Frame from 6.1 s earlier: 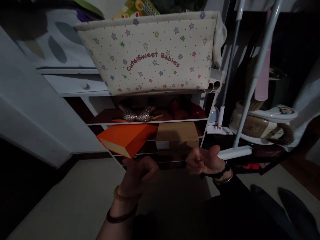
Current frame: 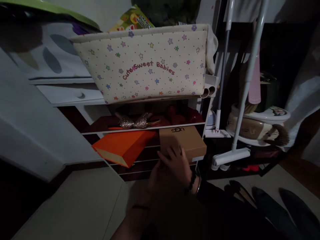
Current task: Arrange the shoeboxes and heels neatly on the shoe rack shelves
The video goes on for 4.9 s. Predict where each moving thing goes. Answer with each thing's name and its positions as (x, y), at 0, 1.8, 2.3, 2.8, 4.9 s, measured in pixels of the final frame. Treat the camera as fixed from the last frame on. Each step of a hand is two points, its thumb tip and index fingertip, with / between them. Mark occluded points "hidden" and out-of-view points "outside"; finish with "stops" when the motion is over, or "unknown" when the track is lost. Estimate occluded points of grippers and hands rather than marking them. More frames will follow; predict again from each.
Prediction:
orange shoebox: (123, 147) (115, 155) (89, 179) (79, 203) hidden
left hand: (163, 158)/(168, 155) (124, 160)/(116, 169) (109, 190)/(88, 204) (120, 221)/(82, 223) unknown
right hand: (166, 161)/(157, 152) (170, 154)/(160, 149) (175, 157)/(165, 147) (145, 184)/(144, 174) (153, 166)/(158, 144)

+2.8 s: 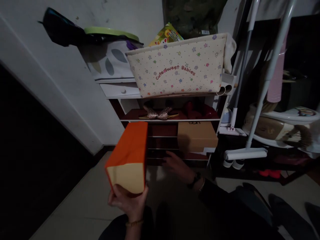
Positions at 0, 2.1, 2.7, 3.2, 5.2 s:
orange shoebox: (129, 157) hidden (151, 130) stops
brown cardboard shoebox: (197, 136) (197, 136) (191, 135) stops
right hand: (166, 158)/(164, 154) (172, 147)/(177, 131) (205, 135)/(206, 129) (200, 132)/(206, 124) (202, 112)/(207, 105)

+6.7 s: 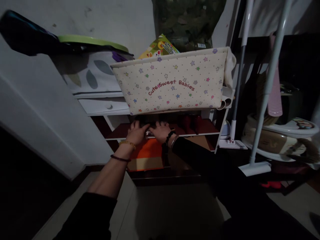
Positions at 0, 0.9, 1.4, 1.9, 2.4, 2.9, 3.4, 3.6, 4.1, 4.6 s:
glittery high heel: (139, 131) (136, 127) (139, 126) (143, 124) (144, 125) stops
glittery high heel: (153, 131) (161, 124) stops
left hand: (147, 138)/(149, 126) (138, 128)/(136, 120) (142, 126)/(137, 119) (146, 124)/(143, 120) (149, 134)/(139, 122) (149, 134)/(139, 122) (149, 140)/(137, 130) (162, 153)/(153, 142) (177, 208)/(151, 153) (175, 210)/(146, 156)
right hand: (154, 133)/(150, 129) (159, 123)/(163, 117) (155, 124)/(159, 116) (157, 125)/(160, 118) (156, 130)/(161, 121) (156, 130)/(162, 120) (164, 133)/(173, 122) (182, 143)/(184, 133) (221, 184)/(220, 134) (218, 190)/(215, 141)

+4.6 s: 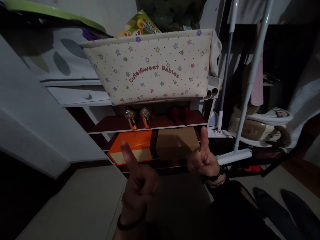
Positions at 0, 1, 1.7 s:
left hand: (154, 197)/(125, 146) (177, 183)/(165, 192) (168, 168)/(162, 169)
right hand: (199, 175)/(198, 130) (173, 180)/(186, 184) (187, 160)/(191, 165)

